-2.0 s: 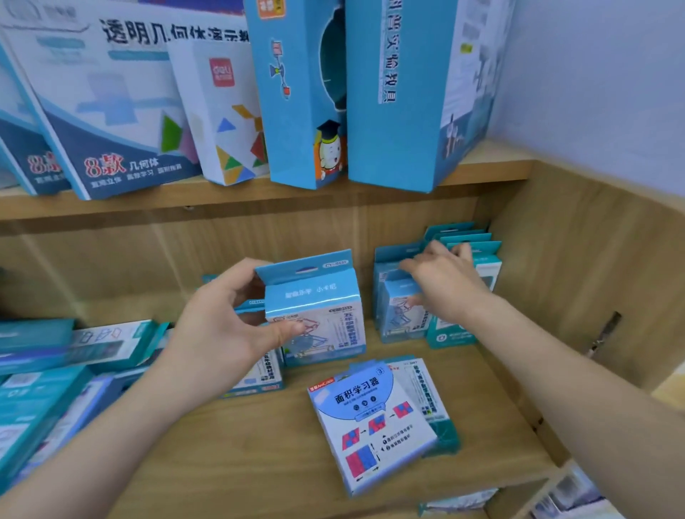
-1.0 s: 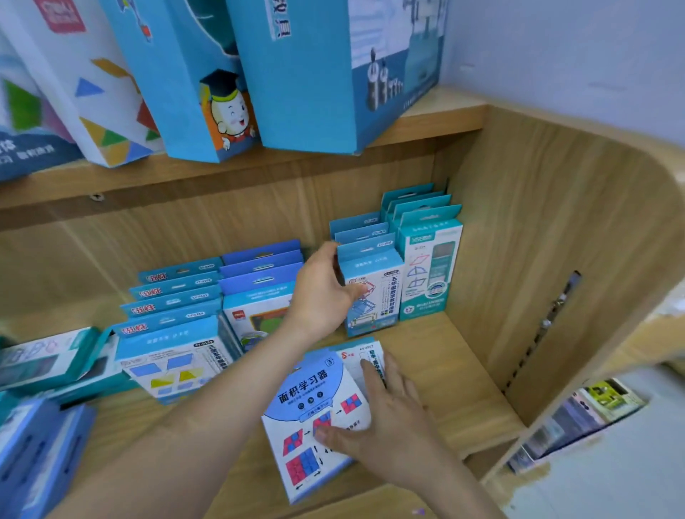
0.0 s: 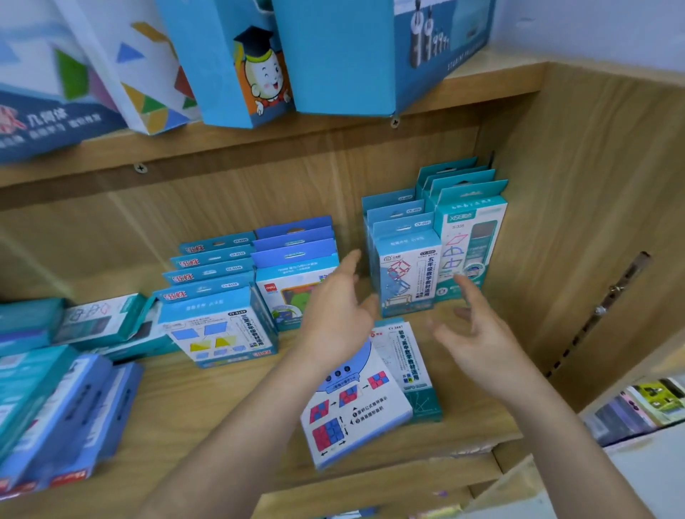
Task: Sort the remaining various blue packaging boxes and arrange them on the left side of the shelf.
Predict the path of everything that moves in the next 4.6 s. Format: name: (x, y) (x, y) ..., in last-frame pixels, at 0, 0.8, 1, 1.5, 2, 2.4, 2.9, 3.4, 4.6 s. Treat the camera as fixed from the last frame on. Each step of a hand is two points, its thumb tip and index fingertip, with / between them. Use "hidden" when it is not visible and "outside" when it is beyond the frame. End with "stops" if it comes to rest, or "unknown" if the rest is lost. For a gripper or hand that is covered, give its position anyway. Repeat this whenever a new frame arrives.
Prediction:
periwinkle and white area learning kit box: (351, 407) (256, 415) (228, 432) (254, 424) (233, 427) (247, 422) stops
teal and white function ruler box: (407, 367) (356, 400) (356, 398) (351, 395) (366, 397) stops
tall teal geometry ruler box: (98, 319) (98, 319) (98, 319) (98, 319) (98, 319) (98, 319) (113, 318) (116, 298) outside
tall teal geometry ruler box: (144, 332) (144, 332) (144, 332) (144, 332) (144, 332) (144, 332) (138, 319) (117, 309) (32, 290)
left hand: (375, 294)/(362, 251) (231, 434)/(204, 386) (203, 452)/(180, 404) (214, 432)/(201, 396) (25, 503)/(2, 440) outside (39, 338)/(57, 330) (69, 324)/(65, 312) outside
right hand: (424, 315)/(449, 265) (372, 393)/(372, 359) (357, 413)/(373, 340) (346, 417)/(356, 348) (167, 503)/(200, 417) (54, 444)/(101, 380) (111, 323)/(147, 308) (110, 299)/(110, 279) (40, 248)/outside

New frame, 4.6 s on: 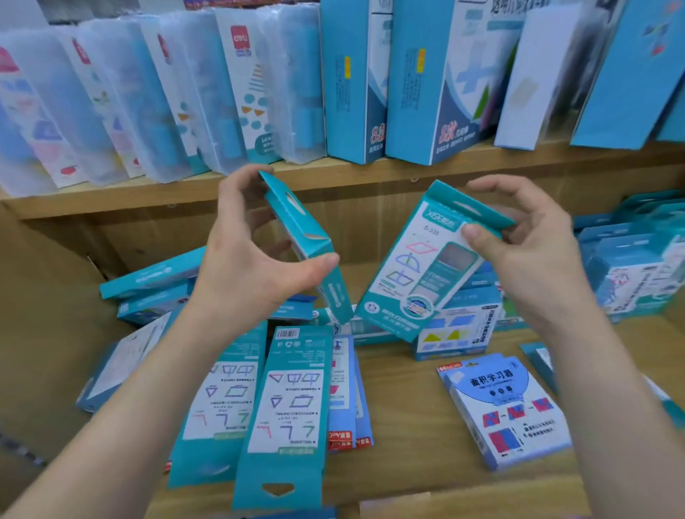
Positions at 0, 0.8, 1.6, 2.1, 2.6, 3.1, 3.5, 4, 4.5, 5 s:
tall teal geometry ruler box: (308, 244) (408, 353) (414, 348) (554, 295) outside outside outside outside outside outside
tall teal geometry ruler box: (431, 262) (505, 354) (493, 329) outside outside outside outside stops
left hand: (345, 264)/(280, 172) (455, 339)/(407, 286) (414, 348)/(406, 330) (550, 286)/(549, 259) (677, 273)/(679, 252) (683, 279)/(674, 261) outside outside outside/(671, 241) outside/(677, 234)
right hand: (459, 228)/(465, 190) (504, 337)/(505, 311) (453, 344)/(530, 286) outside (676, 285)/outside (665, 288)/outside outside outside outside outside

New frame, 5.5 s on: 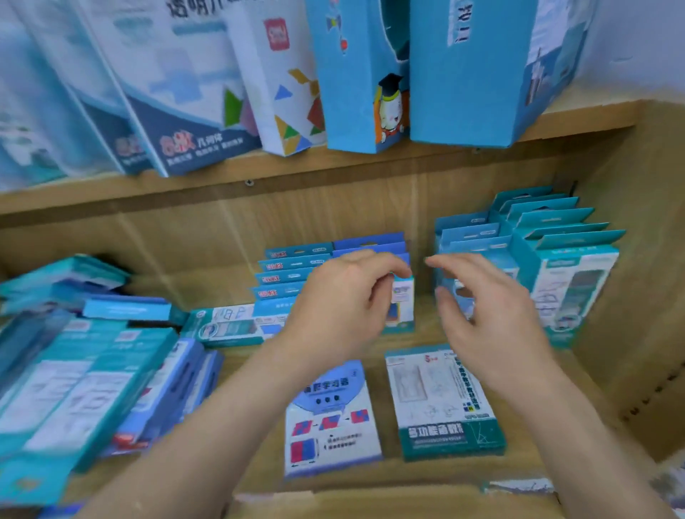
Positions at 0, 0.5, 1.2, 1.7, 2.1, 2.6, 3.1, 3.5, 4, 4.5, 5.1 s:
tall teal geometry ruler box: (227, 324) (227, 324) (227, 324) (227, 324) (227, 324) (251, 307) (227, 294) (222, 259) (248, 270) (257, 296) (527, 337)
Deli math box with green circle and purple tab: (131, 310) (103, 310) (44, 308) (25, 300) (25, 300) (25, 300) (119, 309) (144, 306) stops
left hand: (385, 277)/(405, 271) (134, 301)/(151, 300) (147, 312)/(167, 304) (238, 346)/(256, 309) (219, 301)/(221, 294) (226, 321)/(236, 293) (146, 299)/(165, 285) (125, 288)/(142, 272) (147, 319)/(152, 293) (137, 252)/(151, 267) (488, 258)/(471, 290)
right hand: (440, 289)/(424, 260) (215, 345)/(210, 307) (209, 339)/(232, 303) (227, 364)/(248, 319) (225, 347)/(246, 310) (199, 340)/(209, 292) (193, 277)/(212, 268) (190, 247)/(195, 234) (250, 226)/(236, 221) (229, 224)/(208, 234) (548, 310)/(630, 251)

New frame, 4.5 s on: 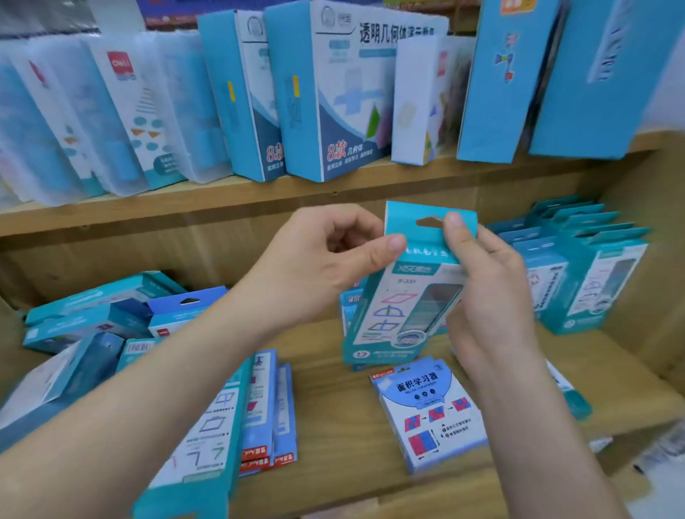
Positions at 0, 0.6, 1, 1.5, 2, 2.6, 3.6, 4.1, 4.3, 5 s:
teal and white function ruler box: (565, 391) (565, 391) (565, 391) (565, 391) (565, 391) (540, 386) (567, 393) (302, 265) (285, 285) (305, 295)
tall teal geometry ruler box: (410, 289) (638, 309) (632, 302) (609, 292) (606, 298) stops
left hand: (408, 237)/(395, 253) (623, 241)/(609, 268) (630, 256)/(628, 264) (621, 292)/(607, 255) (579, 298)/(574, 266) (564, 492)/(509, 418) (559, 397)/(521, 366) (280, 275)/(257, 260) (265, 280)/(250, 274) (280, 287)/(273, 260)
right hand: (443, 216)/(420, 226) outside (642, 335)/outside (629, 299)/(649, 247) (653, 307)/(664, 253) (570, 375)/(557, 356) (599, 396)/(551, 358) (476, 340)/(465, 297) (421, 314)/(408, 270) (386, 311)/(371, 268)

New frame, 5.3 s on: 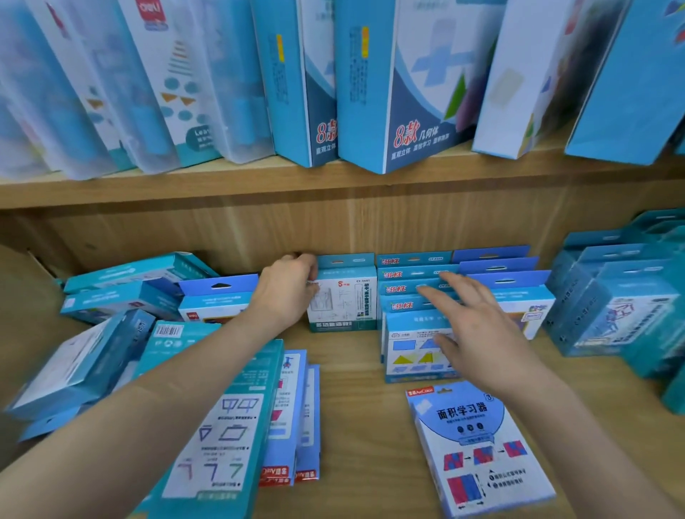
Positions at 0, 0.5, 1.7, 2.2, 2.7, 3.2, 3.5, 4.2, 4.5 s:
periwinkle and white area learning kit box: (477, 447) (477, 447) (477, 447) (477, 447) (489, 440) (452, 439) (467, 438) (461, 443) (461, 443)
Deli math box with green circle and purple tab: (217, 300) (248, 311) (333, 296) (541, 381) (596, 384) (547, 348) (528, 343) (507, 330) (516, 330)
left hand: (314, 281)/(310, 275) (252, 303)/(256, 260) (258, 263)/(283, 288) (524, 414)/(470, 372) (570, 498)/(525, 395) (511, 502)/(500, 421) (529, 461)/(504, 402) (432, 343)/(381, 304) (434, 361)/(377, 311)
right hand: (433, 327)/(421, 275) (386, 323)/(383, 281) (362, 331)/(348, 289) (631, 374)/(581, 313) (622, 381)/(640, 353) (570, 343)/(584, 323) (559, 354)/(559, 304) (526, 339)/(542, 347) (567, 356)/(572, 335)

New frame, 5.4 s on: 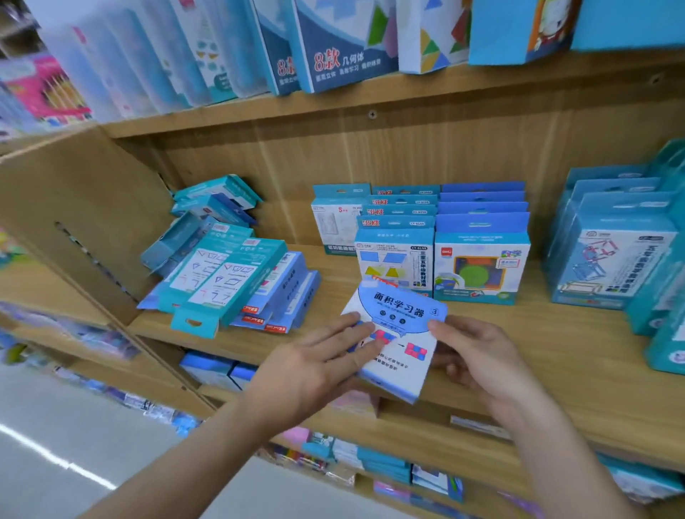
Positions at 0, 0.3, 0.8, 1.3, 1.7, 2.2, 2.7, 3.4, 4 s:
periwinkle and white area learning kit box: (394, 337) (364, 286) (271, 192) (281, 197) (283, 217) (281, 212) (246, 207) stops
tall teal geometry ruler box: (230, 284) (230, 284) (230, 284) (230, 284) (230, 284) (230, 284) (230, 289) (214, 214) (251, 251)
left hand: (362, 368)/(378, 341) (336, 336)/(337, 279) (244, 211)/(234, 182) (265, 208)/(257, 189) (267, 210)/(271, 191) (269, 207)/(277, 192) (187, 353)/(220, 289) (172, 224)/(181, 204) (182, 254)/(182, 243)
right hand: (427, 323)/(423, 322) (394, 295)/(397, 266) (293, 192)/(303, 133) (299, 214)/(299, 180) (310, 219)/(311, 191) (300, 212)/(303, 178) (269, 279)/(234, 263) (203, 226)/(197, 208) (254, 213)/(242, 229)

